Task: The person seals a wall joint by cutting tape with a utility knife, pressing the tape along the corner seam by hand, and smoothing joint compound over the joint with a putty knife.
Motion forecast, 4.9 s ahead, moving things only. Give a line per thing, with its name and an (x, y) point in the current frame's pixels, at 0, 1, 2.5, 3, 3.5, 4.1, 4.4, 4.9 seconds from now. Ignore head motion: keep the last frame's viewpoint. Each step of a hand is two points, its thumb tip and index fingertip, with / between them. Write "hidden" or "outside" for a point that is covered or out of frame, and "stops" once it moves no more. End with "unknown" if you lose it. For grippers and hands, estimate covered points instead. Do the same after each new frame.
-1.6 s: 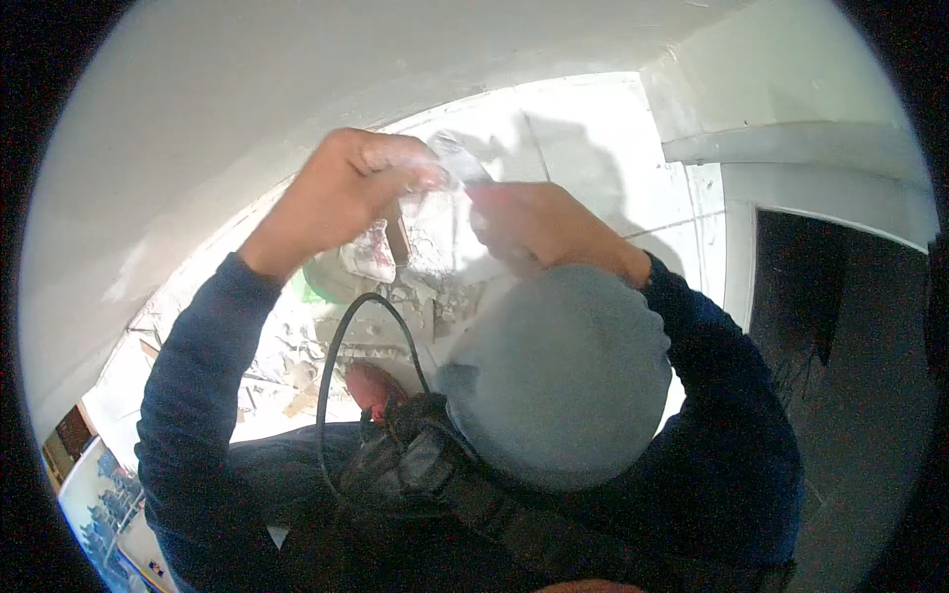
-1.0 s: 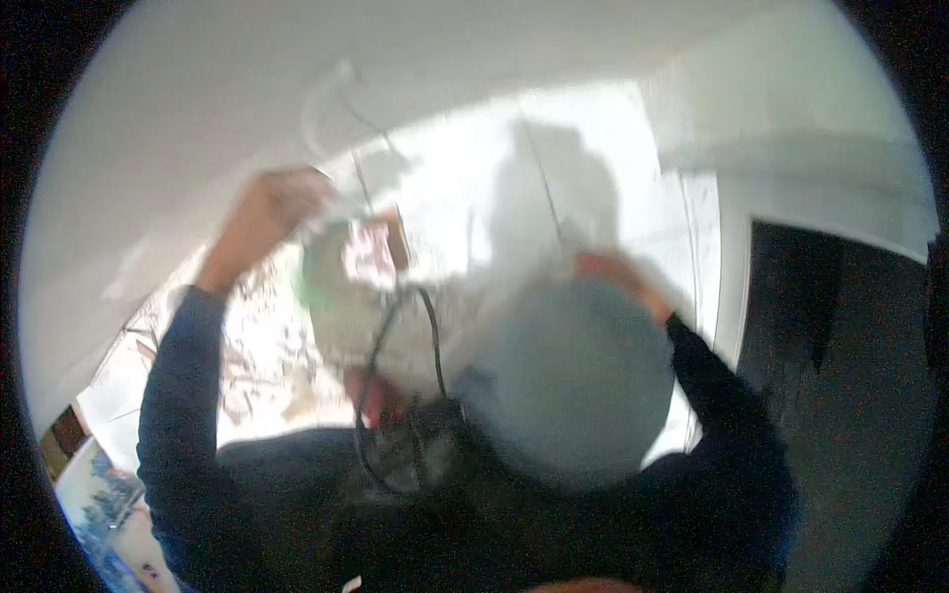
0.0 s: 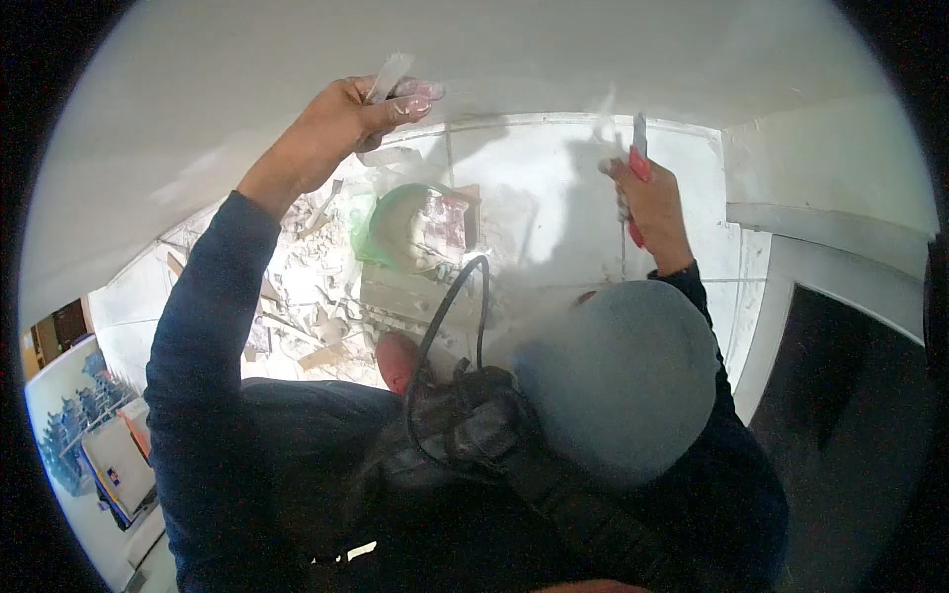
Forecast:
red utility knife: (639, 175) (719, 203) (664, 205) (611, 212) (613, 225) (608, 227) (737, 245) (594, 246)
long strip of white joint tape: (391, 77) (499, 160) (593, 145) (584, 133) (583, 162) (587, 165) hidden hidden
short strip of white joint tape: hidden hidden hidden hidden hidden hidden (470, 177) (549, 147)
left hand: (422, 108)/(431, 103) (509, 155)/(506, 162) (603, 160)/(610, 139) (577, 130)/(577, 112) (587, 165)/(586, 153) (575, 169)/(562, 178) (481, 185)/(475, 186) (541, 176)/(530, 182)
right hand: (610, 169)/(616, 186) (712, 179)/(706, 182) (665, 199)/(672, 176) (611, 226)/(634, 167) (606, 208)/(605, 154) (597, 199)/(588, 222) (712, 222)/(691, 226) (596, 243)/(601, 232)

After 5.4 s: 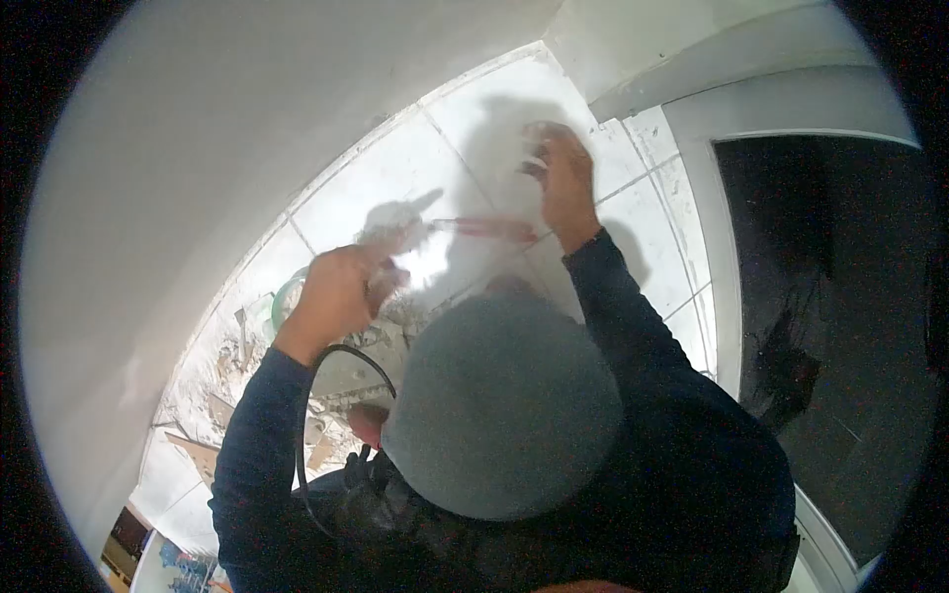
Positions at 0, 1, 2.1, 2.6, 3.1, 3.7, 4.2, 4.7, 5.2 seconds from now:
short strip of white joint tape: (408, 237) (590, 67) (590, 51) (591, 45) (595, 50) (597, 49) (589, 35) stops
left hand: (401, 270)/(405, 228) (559, 41)/(562, 40) (565, 20)/(565, 21) (559, 11)/(561, 19) (587, 50)/(579, 41) (571, 57)/(578, 44) (562, 46)/(566, 26) (425, 206)/(432, 162) (400, 238)/(406, 197)
right hand: (541, 132)/(525, 131) (603, 96)/(592, 96) (616, 75)/(601, 75) (617, 76)/(603, 76) (604, 83)/(592, 80) (597, 80)/(610, 74) (582, 70)/(600, 61) (529, 91)/(531, 61) (581, 61)/(567, 23)

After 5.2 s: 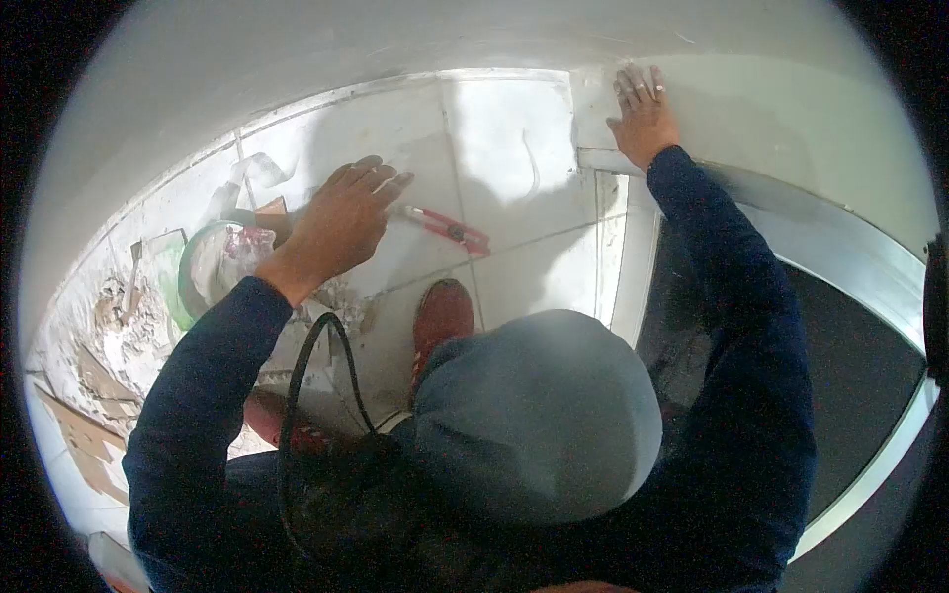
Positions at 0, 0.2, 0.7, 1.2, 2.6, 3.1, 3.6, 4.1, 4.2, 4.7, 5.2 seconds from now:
long strip of white joint tape: (531, 160) (531, 160) (531, 160) hidden hidden (536, 198) (570, 127) (589, 83) (596, 80) (593, 82) (567, 84)
left hand: (378, 215)/(405, 174) (371, 213)/(398, 173) (373, 205)/(401, 167) (378, 196)/(411, 162) (376, 209)/(405, 178) (437, 218)/(439, 193) (512, 133)/(503, 126) (535, 90)/(523, 84) (539, 90)/(527, 82) (521, 93)/(517, 85) (484, 90)/(474, 82)
right hand: (612, 118)/(619, 81) (615, 117)/(622, 80) (659, 120)/(644, 99) (653, 136)/(644, 129) (633, 95)/(619, 78) (528, 158)/(540, 151) (583, 102)/(575, 89) (605, 74)/(600, 62) (596, 68)/(601, 59) (600, 74)/(614, 67) (589, 80)/(586, 71)

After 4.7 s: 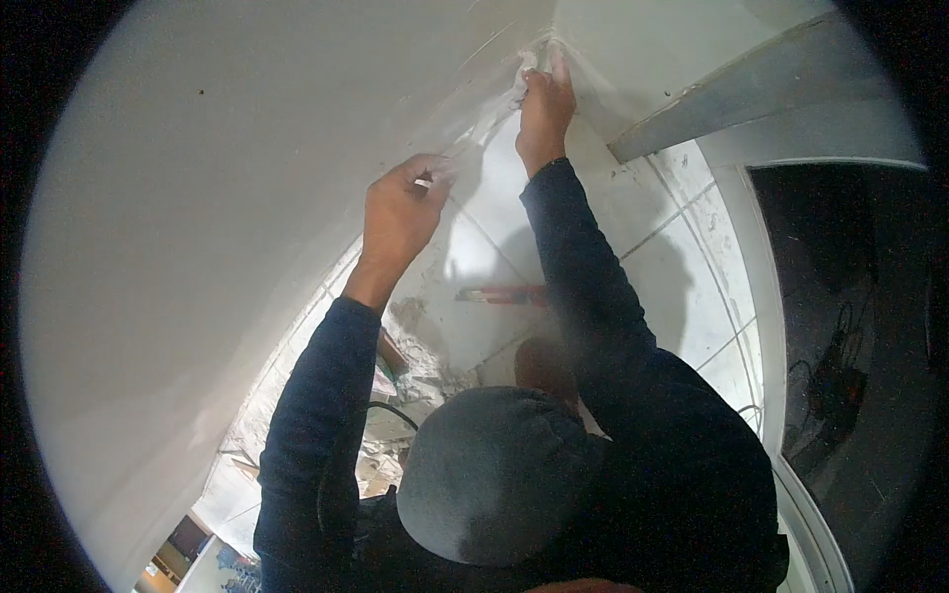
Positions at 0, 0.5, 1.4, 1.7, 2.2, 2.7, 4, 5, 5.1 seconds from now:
long strip of white joint tape: (485, 119) (472, 139) (462, 118) (460, 117) (463, 113) (462, 114) (432, 122) (419, 149) (421, 155)
left hand: (446, 178)/(444, 169) (412, 204)/(407, 198) (393, 188)/(383, 186) (387, 184)/(376, 186) (389, 182)/(380, 184) (387, 181)/(379, 182) (385, 177)/(375, 190) (357, 225)/(348, 235) (362, 228)/(349, 233)
right hand: (528, 76)/(549, 49) (537, 84)/(535, 73) (546, 55)/(539, 46) (541, 52)/(535, 48) (538, 51)/(542, 45) (548, 61)/(546, 53) (505, 68)/(540, 49) (462, 134)/(465, 121) (447, 145)/(447, 131)

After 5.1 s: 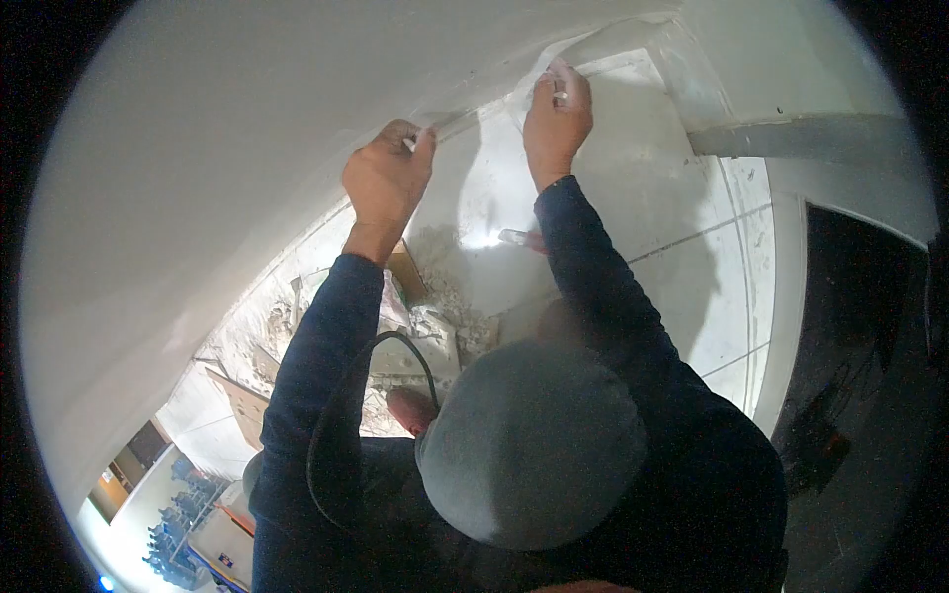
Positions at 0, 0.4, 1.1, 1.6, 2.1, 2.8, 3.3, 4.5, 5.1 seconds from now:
plaster-covered putty knife: (391, 304) (391, 304) (391, 304) (391, 304) (391, 304) (391, 304) (391, 304) (540, 186) (453, 185)
long strip of white joint tape: (534, 71) (538, 58) (557, 48) (562, 41) (560, 42) (474, 93) hidden (593, 56) (593, 56)
left hand: (432, 132)/(413, 135) (496, 107)/(470, 96) (470, 86)/(470, 101) (464, 83)/(463, 91) (461, 85)/(461, 93) (384, 134)/(391, 150) (276, 314)/(277, 307) (479, 159)/(482, 143) (356, 175)/(358, 165)
right hand: (547, 75)/(550, 63) (533, 79)/(534, 61) (534, 79)/(536, 65) (632, 51)/(660, 35) (627, 43)/(662, 27) (577, 135)/(583, 113) (394, 259)/(405, 246) (570, 181)/(555, 165) (500, 180)/(497, 155)

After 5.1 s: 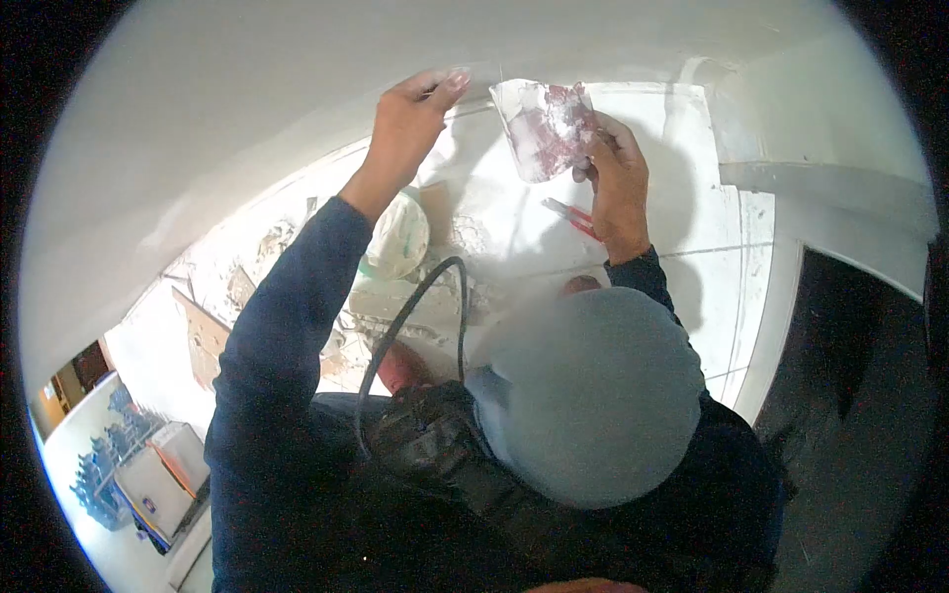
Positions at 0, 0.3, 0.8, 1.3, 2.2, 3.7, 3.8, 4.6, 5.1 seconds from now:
plaster-covered putty knife: (546, 129) (532, 138) (545, 129) (365, 245) (385, 237) (644, 200) (677, 210) (709, 111) (704, 84)
left hand: (467, 85)/(460, 82) (462, 81)/(455, 78) (197, 409)/(189, 405) (339, 275)/(344, 276) (274, 332)/(272, 316) (584, 127)/(561, 124) (642, 135)/(620, 119) (615, 83)/(608, 82) (593, 75)/(585, 73)
right hand: (592, 138)/(589, 120) (579, 142)/(573, 124) (567, 143)/(555, 127) (365, 239)/(357, 227) (369, 236)/(375, 226) (662, 194)/(645, 165) (696, 216)/(682, 187) (698, 125)/(700, 122) (676, 90)/(696, 85)

